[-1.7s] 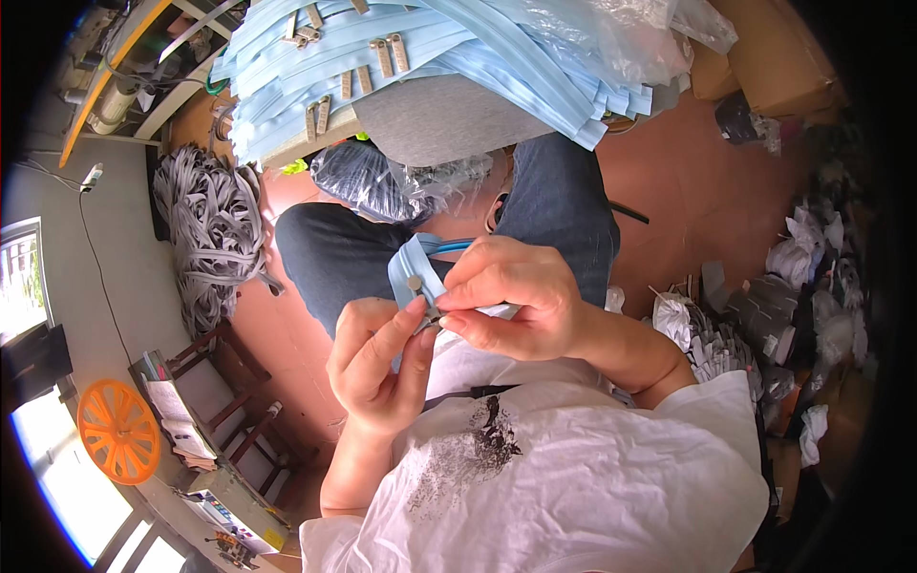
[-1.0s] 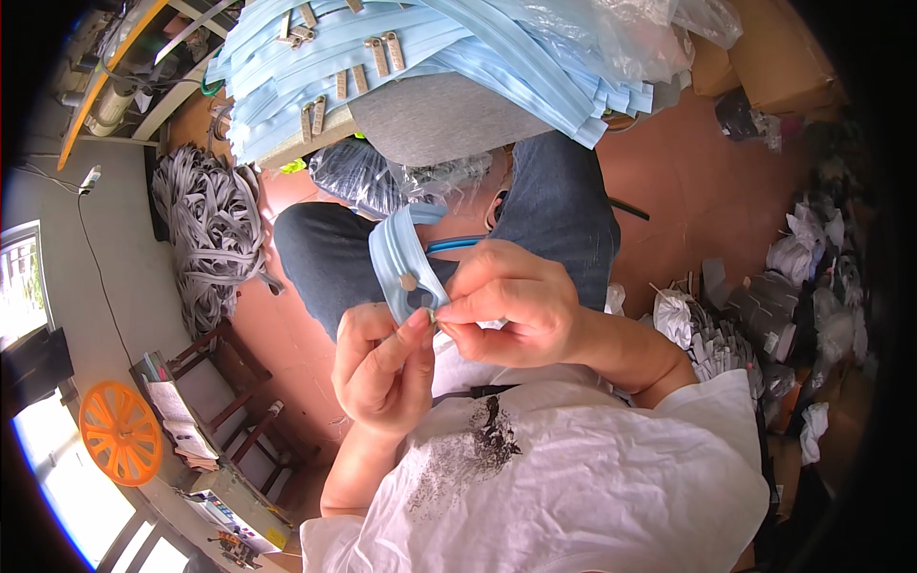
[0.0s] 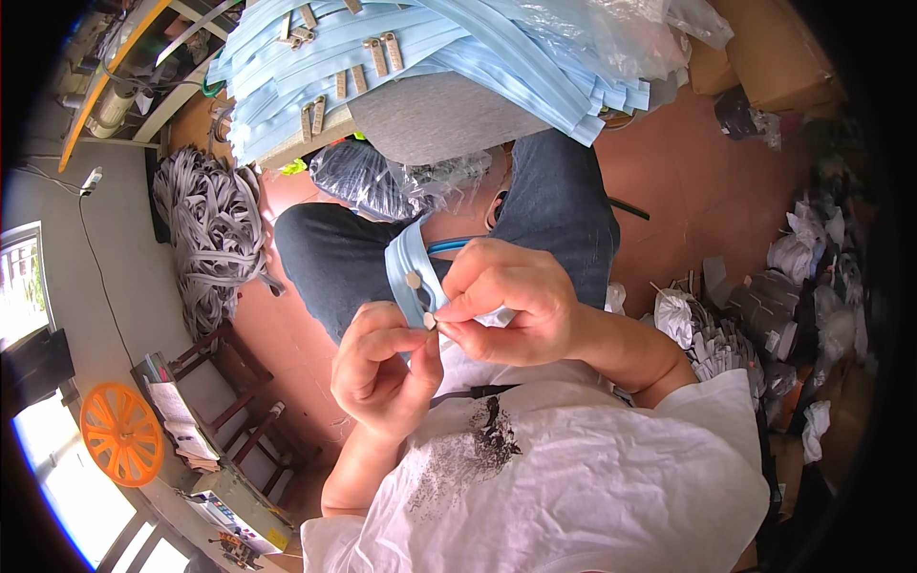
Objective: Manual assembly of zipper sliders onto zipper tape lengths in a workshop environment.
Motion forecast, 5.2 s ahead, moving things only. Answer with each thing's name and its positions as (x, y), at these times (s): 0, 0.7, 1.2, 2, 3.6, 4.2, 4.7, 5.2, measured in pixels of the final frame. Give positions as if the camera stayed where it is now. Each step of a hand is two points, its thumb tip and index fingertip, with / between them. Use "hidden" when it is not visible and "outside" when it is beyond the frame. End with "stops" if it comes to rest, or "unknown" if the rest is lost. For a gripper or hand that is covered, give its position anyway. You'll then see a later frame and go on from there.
light blue zipper tape: (405, 268) (434, 283) (406, 281) (380, 250) (481, 63) (481, 63) hidden hidden
metal zipper slider: (430, 319) (436, 315) (435, 327) (369, 247) hidden hidden hidden hidden
left hand: (435, 338)/(420, 337) (426, 326)/(414, 323) (394, 292)/(396, 287) (261, 211)/(280, 215) (448, 95)/(468, 29) (384, 257)/(357, 220) (360, 287)/(340, 268) (348, 269)/(334, 255)
right hand: (449, 328)/(452, 315) (438, 338)/(440, 306) (431, 317)/(436, 312) (470, 311)/(468, 301) (764, 528)/(737, 513) unknown

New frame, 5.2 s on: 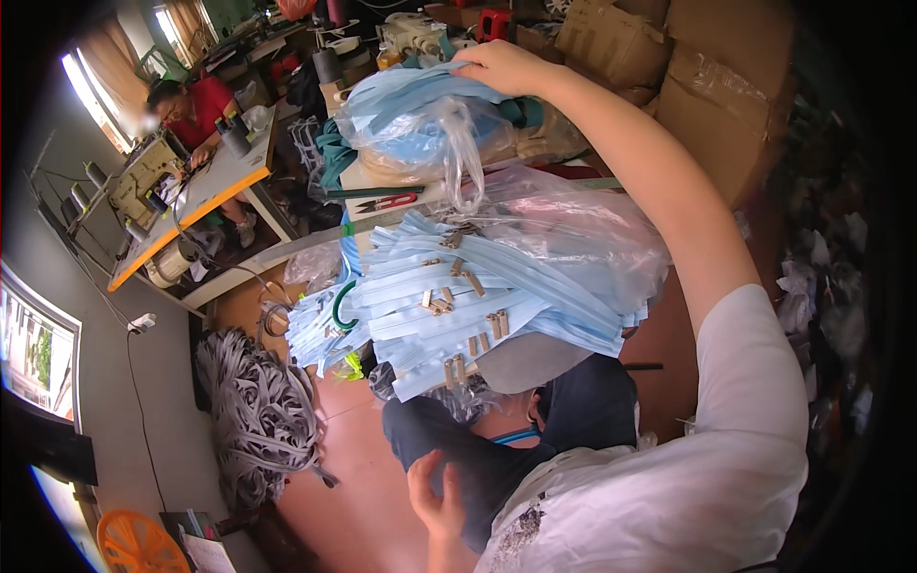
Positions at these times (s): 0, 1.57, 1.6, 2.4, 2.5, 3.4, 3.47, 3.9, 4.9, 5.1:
light blue zipper tape: hidden (485, 471) (485, 473) (488, 486) (489, 487) (490, 485) (494, 485) (500, 483) (533, 481) (532, 484)
clear plastic bag: (573, 226) (573, 226) (573, 226) (574, 217) (573, 218) (583, 226) (588, 228) (634, 299) stops
bunch of light blue zipper tapes: (415, 86) (474, 88) (474, 88) (474, 88) (474, 88) (474, 88) (474, 88) (474, 88) hidden hidden
left hand: (451, 466)/(438, 457) (449, 464)/(447, 431) (454, 462)/(450, 429) (465, 473)/(468, 452) (465, 472)/(469, 452) (470, 471)/(473, 452) (474, 471)/(476, 451) (483, 468)/(484, 447) (529, 478)/(533, 462) (527, 485)/(532, 469)
right hand: (455, 78)/(451, 71) (623, 299)/(621, 293) (625, 287)/(624, 280) (503, 228)/(491, 217) (499, 229)/(488, 217) (544, 230)/(532, 210) (553, 230)/(544, 212) (639, 254)/(626, 258) (576, 447)/(592, 439) (572, 458)/(576, 452)

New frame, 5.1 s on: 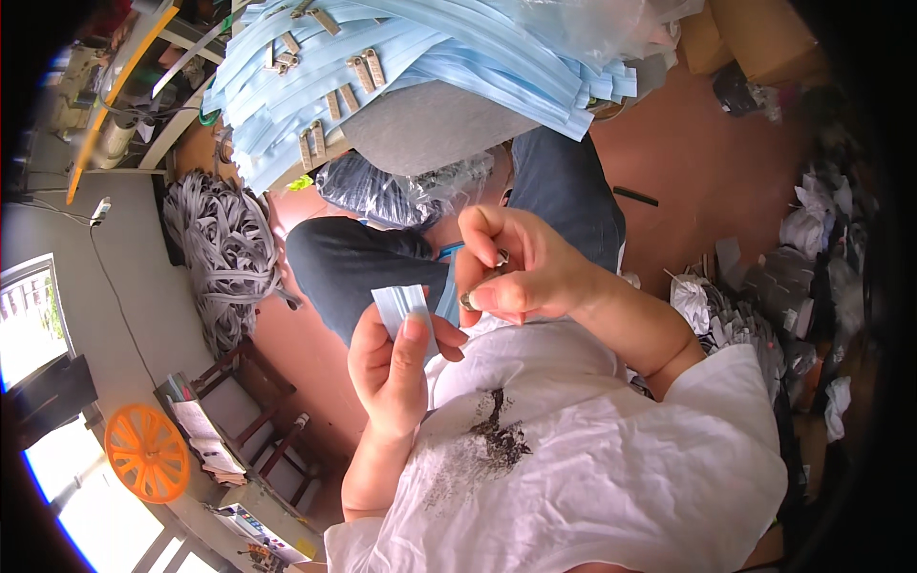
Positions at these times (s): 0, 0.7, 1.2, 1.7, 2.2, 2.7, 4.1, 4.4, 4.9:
light blue zipper tape: (418, 324) (412, 336) (401, 330) (436, 311) (438, 305) stops
metal zipper slider: (467, 299) (461, 266) (472, 270) (462, 274) (439, 289) (449, 284) (437, 291) stops
left hand: (407, 324)/(425, 298) (374, 324)/(379, 296) (374, 314)/(395, 281) (418, 316)/(420, 301) (428, 313)/(425, 296) (422, 314)/(420, 299) (432, 309)/(427, 295) (432, 307)/(425, 291) (431, 304)/(431, 296)
right hand: (482, 292)/(492, 283) (477, 260)/(461, 254) (486, 265)/(475, 260) (478, 276)/(465, 265) (461, 297)/(448, 280) (462, 292)/(445, 283) (455, 292)/(447, 282) stops

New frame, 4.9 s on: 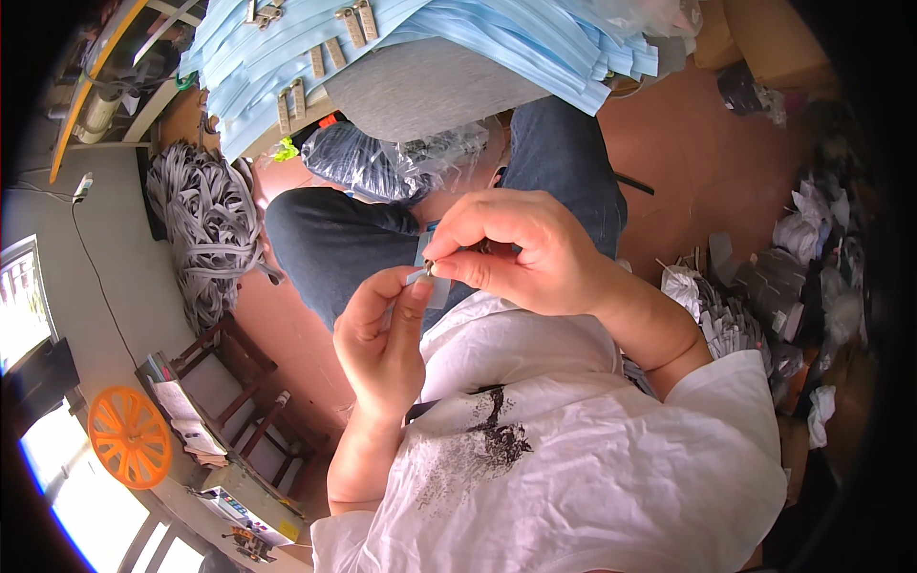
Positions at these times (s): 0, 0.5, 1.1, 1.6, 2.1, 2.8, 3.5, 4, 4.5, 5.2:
light blue zipper tape: (434, 288) (432, 284) (427, 271) (423, 272) (423, 275) (408, 275) (417, 272) (411, 270) (401, 274) (360, 282)
metal zipper slider: (428, 266) (431, 258) (432, 256) (432, 265) (431, 259) (409, 261) (433, 271) (431, 278) (435, 308) (449, 329)
left hand: (418, 285)/(419, 276) (418, 277)/(417, 257) (421, 283)/(415, 281) (418, 287)/(414, 283) (413, 288)/(418, 277) (398, 286)/(400, 276) (417, 291)/(413, 289) (415, 294)/(411, 282) (409, 318)/(408, 310) (428, 333)/(425, 332)
right hand: (447, 271)/(443, 257) (446, 264)/(447, 249) (449, 261)/(447, 244) (449, 270)/(450, 257) (448, 278)/(440, 246) (452, 292)/(434, 262) (449, 272)/(447, 258) (448, 277)/(446, 265) (449, 317)/(453, 296) (459, 335)/(465, 311)

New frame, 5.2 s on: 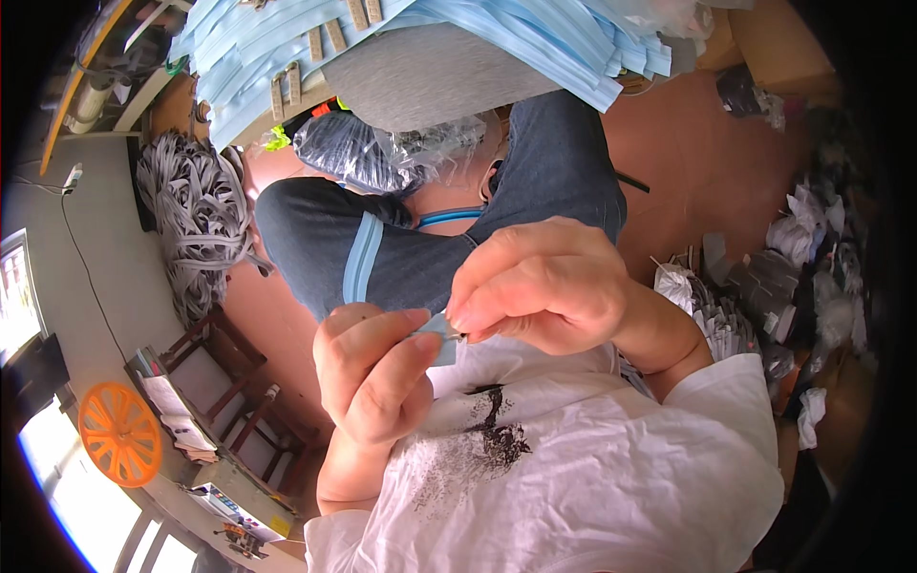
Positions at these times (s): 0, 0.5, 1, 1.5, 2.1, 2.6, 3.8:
light blue zipper tape: (358, 279) (368, 279) (391, 279) (417, 283) (411, 277) (415, 273) (418, 270)
metal zipper slider: (454, 331) (455, 341) (453, 317) (448, 299) (443, 292) (439, 289) (420, 304)
left hand: (429, 333)/(428, 334) (412, 333)/(416, 331) (428, 327)/(418, 312) (418, 321)/(411, 308) (425, 311)/(417, 308) (404, 307)/(403, 295) (405, 305)/(387, 284)
right hand: (464, 337)/(471, 313) (462, 346)/(461, 313) (464, 321)/(458, 304) (464, 303)/(450, 288) (455, 293)/(447, 281) (452, 292)/(446, 277) (447, 315)/(446, 291)

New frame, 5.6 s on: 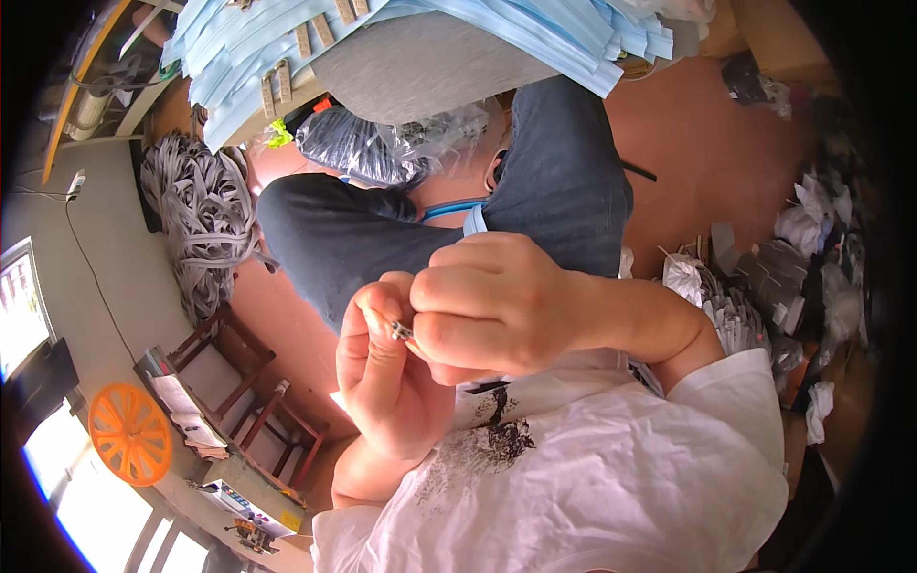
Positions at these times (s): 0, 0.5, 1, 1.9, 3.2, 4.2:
light blue zipper tape: (474, 223) (400, 263) (401, 263) (378, 273) (416, 325) (455, 220)
metal zipper slider: (400, 331) (411, 334) (400, 325) (427, 346) (468, 345) (479, 166)
left hand: (371, 320)/(394, 302) (391, 329)/(390, 320) (378, 326)/(377, 317) (424, 346)/(401, 343) (297, 281)/(304, 244) (427, 300)/(430, 284)
right hand: (429, 351)/(447, 327) (422, 353)/(425, 319) (412, 337)/(422, 311) (435, 349)/(441, 327) (480, 357)/(470, 343) (500, 158)/(475, 168)

